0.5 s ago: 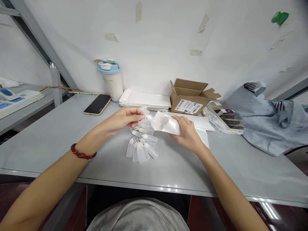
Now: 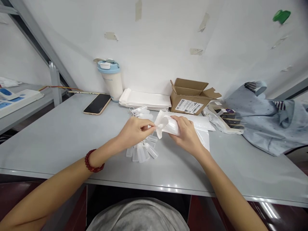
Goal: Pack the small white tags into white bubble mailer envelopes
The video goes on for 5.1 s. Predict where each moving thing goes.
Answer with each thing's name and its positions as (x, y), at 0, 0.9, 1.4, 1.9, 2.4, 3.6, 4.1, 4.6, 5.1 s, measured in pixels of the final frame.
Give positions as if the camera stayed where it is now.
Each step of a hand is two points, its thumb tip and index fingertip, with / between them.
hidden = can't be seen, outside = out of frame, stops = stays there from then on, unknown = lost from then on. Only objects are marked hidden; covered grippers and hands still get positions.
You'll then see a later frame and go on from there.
white bubble mailer: (180, 128) (176, 126) (177, 128) (170, 135) hidden hidden (202, 119) (196, 117) (196, 117)
small white key tags: hidden (149, 129) (147, 118) (158, 130) hidden hidden hidden hidden hidden
left hand: (155, 127)/(155, 130) (145, 132)/(142, 137) (141, 113)/(140, 119) (156, 130)/(158, 134) (154, 121)/(151, 122) (170, 123)/(158, 132) (172, 118)/(171, 117) (149, 103)/(146, 100) (145, 96)/(147, 99)
right hand: (172, 133)/(169, 119) (175, 129)/(174, 116) (174, 132)/(171, 119) (167, 138)/(161, 125) (171, 133)/(169, 118) (181, 122)/(193, 112) (185, 125)/(183, 114) (178, 125)/(183, 112) (177, 121)/(185, 106)

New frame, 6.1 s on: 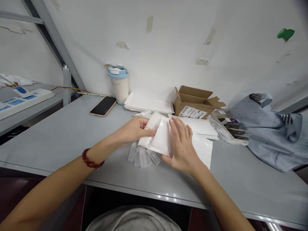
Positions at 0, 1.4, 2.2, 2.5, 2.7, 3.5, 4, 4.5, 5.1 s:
white bubble mailer: (176, 141) (182, 135) (184, 129) (184, 130) (183, 130) (184, 138) (181, 130) (183, 131) (184, 134)
left hand: (157, 134)/(157, 134) (142, 109)/(141, 114) (141, 122)/(140, 125) (144, 126)/(139, 130) (145, 126)/(140, 131) (154, 121)/(152, 125) (137, 123)/(137, 126) (138, 127)/(137, 131) (139, 121)/(136, 124)
right hand: (163, 152)/(168, 121) (173, 140)/(175, 123) (178, 134)/(183, 118) (177, 135)/(182, 118) (176, 135)/(181, 119) (172, 141)/(172, 126) (176, 135)/(180, 119) (176, 136)/(180, 120) (175, 137)/(177, 122)

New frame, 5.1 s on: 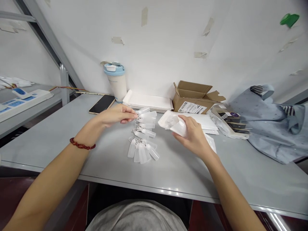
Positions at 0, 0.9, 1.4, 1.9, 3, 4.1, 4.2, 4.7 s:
white bubble mailer: (183, 129) (180, 142) (177, 134) (185, 139) (191, 118) (193, 116) stops
white bubble mailer: (148, 100) (148, 100) (148, 100) (148, 100) (148, 100) (152, 100) (153, 100) (154, 93)
small white key tags: (147, 116) (155, 134) hidden hidden hidden hidden hidden hidden
left hand: (138, 117)/(135, 121) (156, 131)/(152, 138) (157, 127)/(147, 135) (157, 128)/(163, 130) (169, 113)/(167, 114) (151, 104)/(151, 105) (150, 105)/(151, 105) (151, 95)/(150, 97)
right hand: (175, 133)/(176, 118) (164, 142)/(161, 126) (168, 138)/(170, 118) (171, 135)/(165, 130) (185, 124)/(187, 115) (192, 121)/(189, 112) (191, 121)/(189, 112) (188, 119)/(193, 105)

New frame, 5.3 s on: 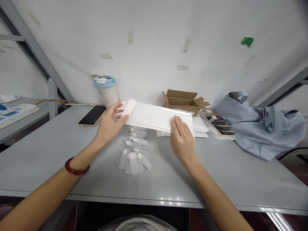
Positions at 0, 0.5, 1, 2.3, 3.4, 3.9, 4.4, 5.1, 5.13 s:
white bubble mailer: (158, 117) (158, 143) (165, 137) (165, 138) (165, 145) (164, 144) (165, 145) (163, 140) (163, 140)
small white key tags: (138, 162) (138, 162) (138, 162) (137, 159) (143, 141) (143, 134) (144, 142) hidden hidden
left hand: (128, 113)/(125, 104) (148, 145)/(148, 142) (139, 125)/(134, 131) (124, 156)/(128, 152) (137, 144)/(142, 140) (141, 139)/(140, 141) (145, 143)/(132, 153) (130, 157)/(129, 161) (130, 157)/(129, 161)
right hand: (178, 130)/(171, 120) (150, 151)/(156, 124) (166, 141)/(163, 128) (166, 142)/(162, 130) (161, 150)/(156, 136) (161, 148)/(157, 133) (161, 149)/(155, 135) (163, 144)/(161, 130) (163, 144)/(161, 130)

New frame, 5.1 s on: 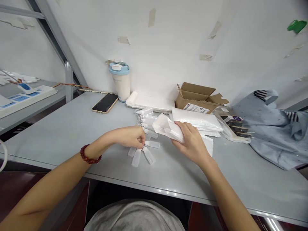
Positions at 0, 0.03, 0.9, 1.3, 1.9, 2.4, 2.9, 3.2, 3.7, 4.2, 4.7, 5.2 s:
white bubble mailer: (180, 133) (181, 134) (182, 137) (180, 137) (181, 141) (178, 137) (177, 137) (183, 139) (191, 141) (201, 117) stops
small white key tags: (153, 144) (153, 144) (151, 122) (155, 125) (159, 132) hidden hidden hidden hidden hidden hidden hidden
left hand: (141, 147)/(139, 151) (141, 147)/(140, 150) (143, 121)/(139, 125) (151, 128)/(149, 131) (154, 131)/(154, 139) (153, 124)/(151, 125) (154, 127)/(154, 132) (157, 125)/(160, 130) (162, 133)/(167, 136) (178, 113)/(177, 115) (165, 105)/(163, 107) (153, 106)/(152, 106)
right hand: (174, 138)/(173, 124) (174, 138)/(173, 124) (174, 140)/(171, 125) (171, 142)/(167, 128) (170, 143)/(165, 129) (170, 142)/(168, 127) (171, 140)/(169, 120) (175, 139)/(164, 127) (175, 137)/(170, 137) (200, 123)/(196, 119) (203, 128)/(195, 125) (194, 130)/(186, 127)

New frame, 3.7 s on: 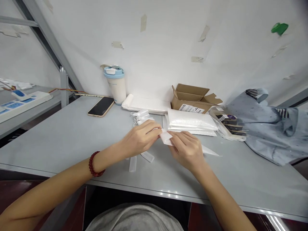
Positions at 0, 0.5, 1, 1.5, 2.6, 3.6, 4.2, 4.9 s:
white bubble mailer: (185, 142) (194, 117) stops
white bubble mailer: (146, 103) (146, 103) (146, 103) (151, 104) (154, 95) (163, 126) (167, 139) (172, 134)
left hand: (157, 135)/(162, 137) (173, 114)/(172, 116) (161, 107)/(158, 109) (149, 108)/(148, 108) (147, 90)/(148, 91) (139, 118)/(141, 118) (153, 130)/(150, 135) (139, 153)/(138, 156)
right hand: (170, 138)/(164, 138) (194, 123)/(189, 120) (197, 128)/(188, 126) (189, 130)/(180, 128) (189, 128)/(182, 124) (170, 137)/(168, 129) (167, 148)/(165, 127) (176, 141)/(171, 130)

